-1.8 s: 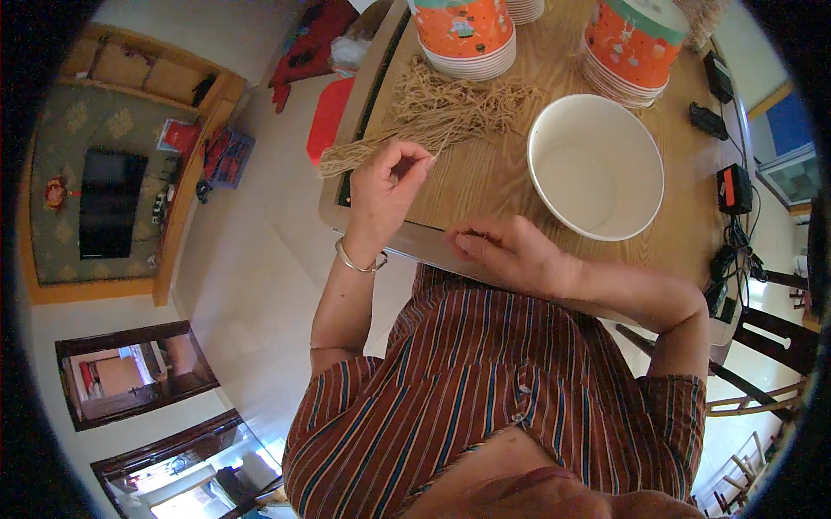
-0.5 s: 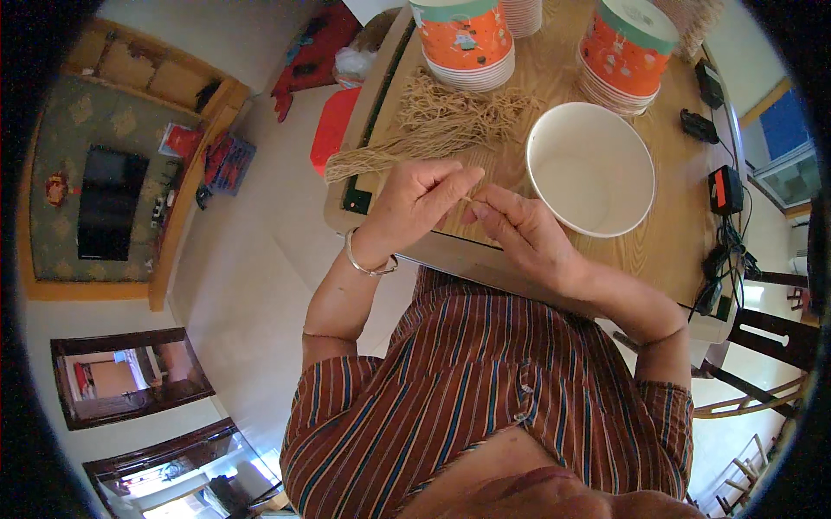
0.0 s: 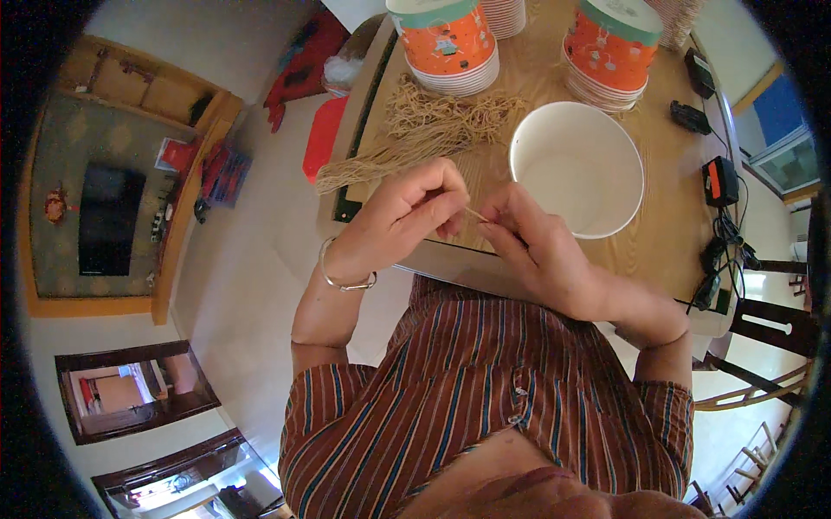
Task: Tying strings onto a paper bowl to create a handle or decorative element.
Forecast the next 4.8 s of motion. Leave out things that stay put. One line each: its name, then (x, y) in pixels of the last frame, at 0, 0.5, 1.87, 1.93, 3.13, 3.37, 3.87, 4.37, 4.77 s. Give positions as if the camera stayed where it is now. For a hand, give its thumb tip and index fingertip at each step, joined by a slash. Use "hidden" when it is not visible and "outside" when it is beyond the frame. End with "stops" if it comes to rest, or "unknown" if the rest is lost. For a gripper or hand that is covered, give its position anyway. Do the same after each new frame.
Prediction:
single tan twine string: (478, 215) (590, 151) (545, 160) (547, 160) (548, 157) (547, 153) (543, 151) (527, 154) (525, 153)
left hand: (460, 195)/(456, 207) (522, 131)/(524, 137) (536, 160)/(534, 160) (537, 161)/(533, 160) (533, 156)/(534, 148) (529, 151)/(531, 144) (505, 144)/(511, 133) (505, 150)/(511, 137) (506, 154)/(511, 140)
right hand: (489, 231)/(490, 218) (664, 186)/(666, 177) (556, 169)/(559, 168) (559, 170)/(561, 165) (560, 166)/(564, 158) (561, 159)/(562, 159) (548, 152)/(547, 169) (530, 159)/(531, 174) (529, 158)/(531, 174)

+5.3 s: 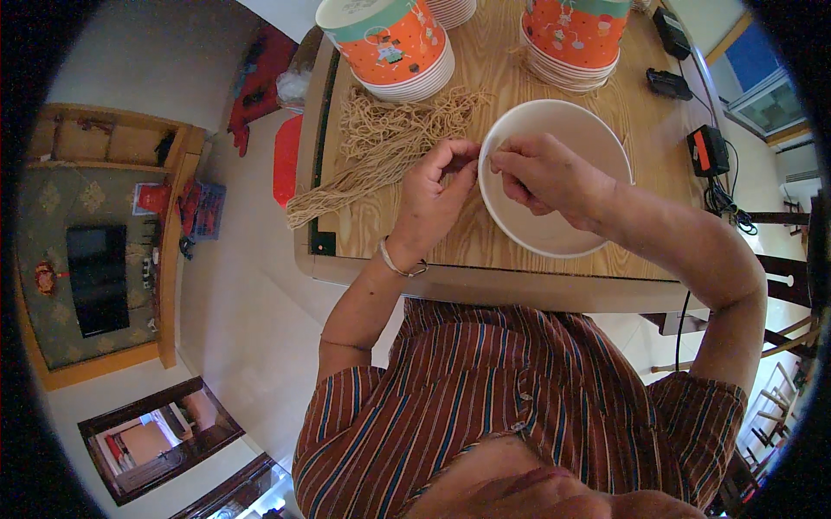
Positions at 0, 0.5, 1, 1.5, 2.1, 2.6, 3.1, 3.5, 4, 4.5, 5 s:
paper bowl with white interior: (556, 178) (556, 179) (558, 181) (559, 179) (565, 167) (568, 151) (575, 154) (575, 155) (576, 155) stops
single tan twine string: (491, 160) (486, 159) (476, 156) (498, 143) (567, 147) (528, 134) (534, 172) (529, 179) (512, 167) (574, 125) (580, 128)
left hand: (474, 165)/(478, 151) (475, 165)/(476, 156) (439, 143)/(441, 140) (487, 135)/(491, 126) (522, 134)/(529, 122) (524, 139)/(531, 127) (517, 193)/(528, 186) (524, 197)/(529, 191) (502, 166)/(500, 161) stops
right hand: (493, 162)/(499, 181) (490, 161)/(495, 179) (502, 178)/(510, 187) (504, 174)/(505, 172) (527, 189)/(510, 149) (527, 171)/(531, 157) (520, 154)/(530, 175) (519, 157)/(532, 178) (516, 170)/(521, 181) (518, 177)/(521, 172) (523, 173)/(523, 172)

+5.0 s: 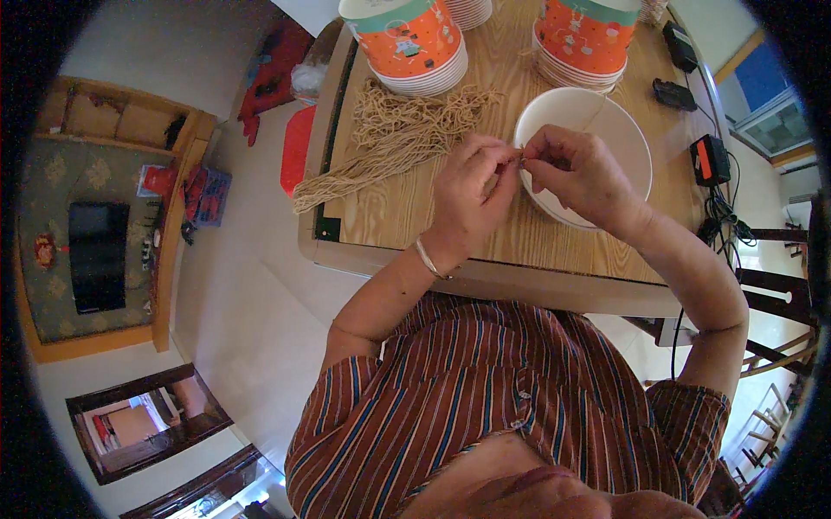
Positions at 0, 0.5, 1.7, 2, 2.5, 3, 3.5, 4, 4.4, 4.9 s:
single tan twine string: (586, 126) (583, 126) (583, 126) (583, 126) (580, 125) (581, 124) (583, 124) (595, 112) (586, 122) (591, 122)
left hand: (511, 162)/(511, 153) (511, 166)/(514, 154) (511, 164)/(514, 162) (507, 158)/(515, 156) (510, 161)/(519, 160) (514, 166)/(520, 162) (526, 177)/(525, 167) (523, 175)/(523, 170) (522, 174)/(524, 167) (517, 174)/(512, 156)
right hand: (528, 166)/(529, 166) (532, 165)/(537, 159) (535, 161)/(535, 159) (532, 163)/(533, 160) (543, 183)/(538, 163) (544, 181)/(540, 160) (538, 163)/(544, 156) (540, 160)/(543, 170) (538, 171)/(541, 156) (543, 166)/(546, 166)

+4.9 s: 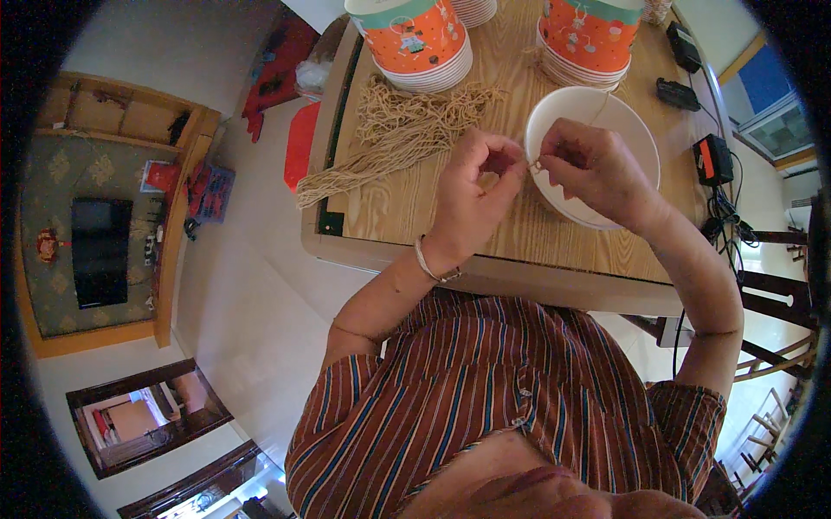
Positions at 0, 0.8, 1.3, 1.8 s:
left hand: (520, 170)/(515, 152) (527, 170)/(527, 161) stops

